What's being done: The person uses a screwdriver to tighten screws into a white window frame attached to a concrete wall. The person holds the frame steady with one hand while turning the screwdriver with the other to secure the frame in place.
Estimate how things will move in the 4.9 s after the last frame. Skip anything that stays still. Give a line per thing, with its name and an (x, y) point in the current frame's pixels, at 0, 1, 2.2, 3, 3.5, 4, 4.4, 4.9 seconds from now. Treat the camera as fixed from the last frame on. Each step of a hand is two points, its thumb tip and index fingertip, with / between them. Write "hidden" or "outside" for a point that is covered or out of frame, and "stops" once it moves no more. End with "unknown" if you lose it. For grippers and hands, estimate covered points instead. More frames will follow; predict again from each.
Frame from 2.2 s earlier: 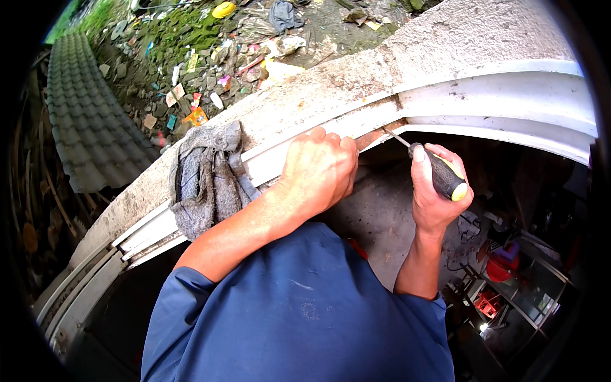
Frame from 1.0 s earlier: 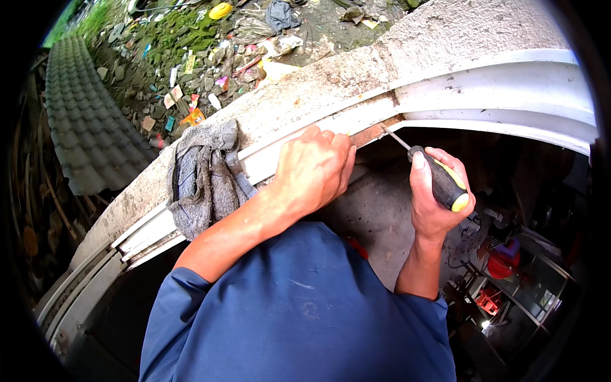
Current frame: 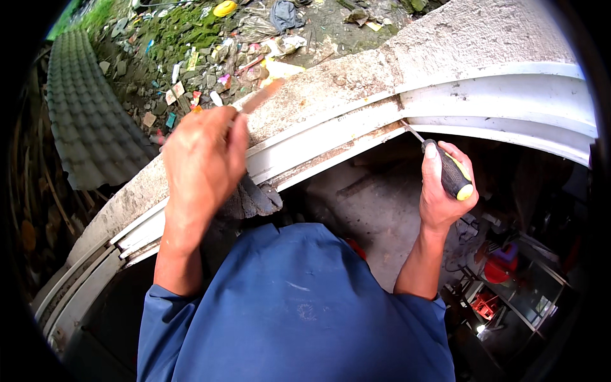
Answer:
black and yellow screwdriver: (441, 164) (442, 155) (455, 170) (447, 168) (451, 180) (419, 194) (373, 190) (348, 195)
flat rusty metal scraper: (257, 100) (361, 142) (371, 138) (343, 144) (365, 142) (370, 174) (272, 184) (143, 205)
left hand: (239, 121)/(232, 115) (343, 158)/(331, 163) (355, 153)/(343, 156) (320, 159)/(310, 158) (353, 160)/(342, 163) (359, 188)/(342, 191) (260, 211)/(252, 206) (138, 225)/(134, 221)
right hand: (427, 148)/(443, 143) (422, 135)/(436, 135) (435, 149)/(448, 147) (433, 150)/(444, 147) (441, 164)/(451, 159) (398, 181)/(406, 171) (346, 185)/(355, 177) (325, 197)/(333, 187)

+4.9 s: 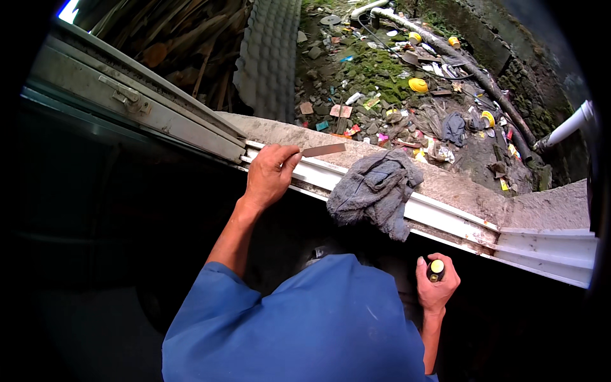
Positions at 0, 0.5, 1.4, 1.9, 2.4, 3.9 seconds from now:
black and yellow screwdriver: (435, 271) (427, 285) (403, 333) (362, 322) (329, 326) (318, 318)
flat rusty metal scraper: (318, 151) (416, 224) (437, 322) (370, 345) (336, 342) (331, 328)
left hand: (299, 157)/(298, 152) (396, 232)/(397, 231) (419, 315)/(412, 313) (353, 324)/(359, 320) (326, 320)/(331, 326) (320, 308)/(324, 317)
right hand: (422, 262)/(432, 259) (407, 275)/(428, 267) (435, 322)/(427, 312) (362, 351)/(360, 350) (330, 351)/(329, 349) (318, 331)/(325, 329)

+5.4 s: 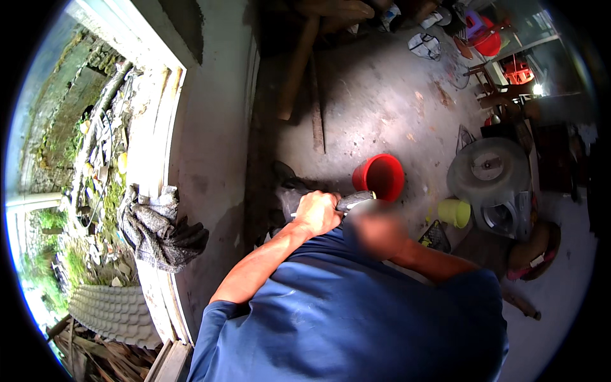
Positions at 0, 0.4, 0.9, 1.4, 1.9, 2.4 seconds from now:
right hand: (361, 227)/(360, 226) (365, 219)/(364, 215) (360, 210)/(357, 203) (360, 208)/(359, 201) (360, 207)/(360, 204) (355, 213)/(354, 210)

